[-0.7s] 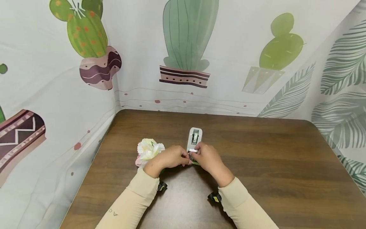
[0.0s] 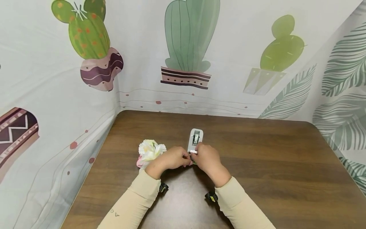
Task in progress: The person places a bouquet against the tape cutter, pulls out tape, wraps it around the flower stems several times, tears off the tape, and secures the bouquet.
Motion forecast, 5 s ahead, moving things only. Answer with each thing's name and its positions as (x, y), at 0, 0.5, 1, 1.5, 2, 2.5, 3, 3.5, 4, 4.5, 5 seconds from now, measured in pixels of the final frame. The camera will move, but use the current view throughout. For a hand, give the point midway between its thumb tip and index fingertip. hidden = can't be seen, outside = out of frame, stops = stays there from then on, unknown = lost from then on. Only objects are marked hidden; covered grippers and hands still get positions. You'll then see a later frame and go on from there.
bouquet of white and pink flowers: (151, 152) (151, 152) (152, 152) (152, 152) (151, 152) (152, 152) (151, 151) (151, 147) (157, 130) (170, 103) (167, 99)
left hand: (185, 164) (185, 164) (185, 164) (185, 164) (185, 164) (185, 166) (187, 167) (187, 155) (187, 131) (191, 129) (191, 127)
right hand: (191, 153) (191, 153) (191, 154) (191, 153) (191, 153) (191, 154) (199, 149) (196, 160) (197, 148) (200, 135) (198, 137)

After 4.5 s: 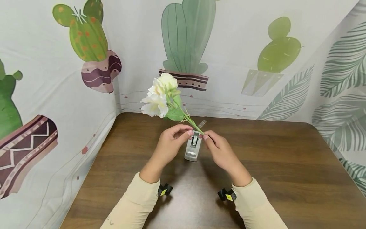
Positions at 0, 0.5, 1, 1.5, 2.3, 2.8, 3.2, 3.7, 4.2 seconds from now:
bouquet of white and pink flowers: (168, 104) (164, 101) stops
right hand: (198, 137) (196, 139) (195, 138) (193, 137) (192, 138) stops

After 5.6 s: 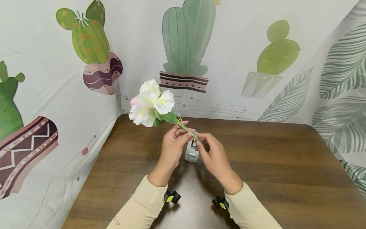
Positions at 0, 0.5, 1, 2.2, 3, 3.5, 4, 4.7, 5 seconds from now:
bouquet of white and pink flowers: (159, 109) (159, 110) (157, 111) (163, 104) (176, 95) (220, 101) (229, 108) (221, 119) (219, 124)
left hand: (187, 127) (187, 129) (187, 128) (186, 127) (193, 130) (201, 140) (205, 148) (202, 163) (202, 167)
right hand: (192, 139) (192, 142) (192, 141) (192, 142) (194, 140) (204, 131) (212, 129) (210, 134) (208, 138)

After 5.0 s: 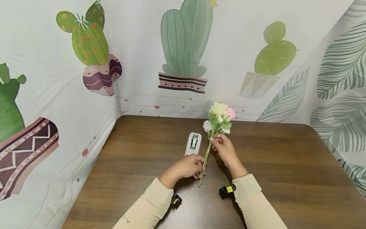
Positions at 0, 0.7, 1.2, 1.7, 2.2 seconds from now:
bouquet of white and pink flowers: (218, 125) (213, 130) stops

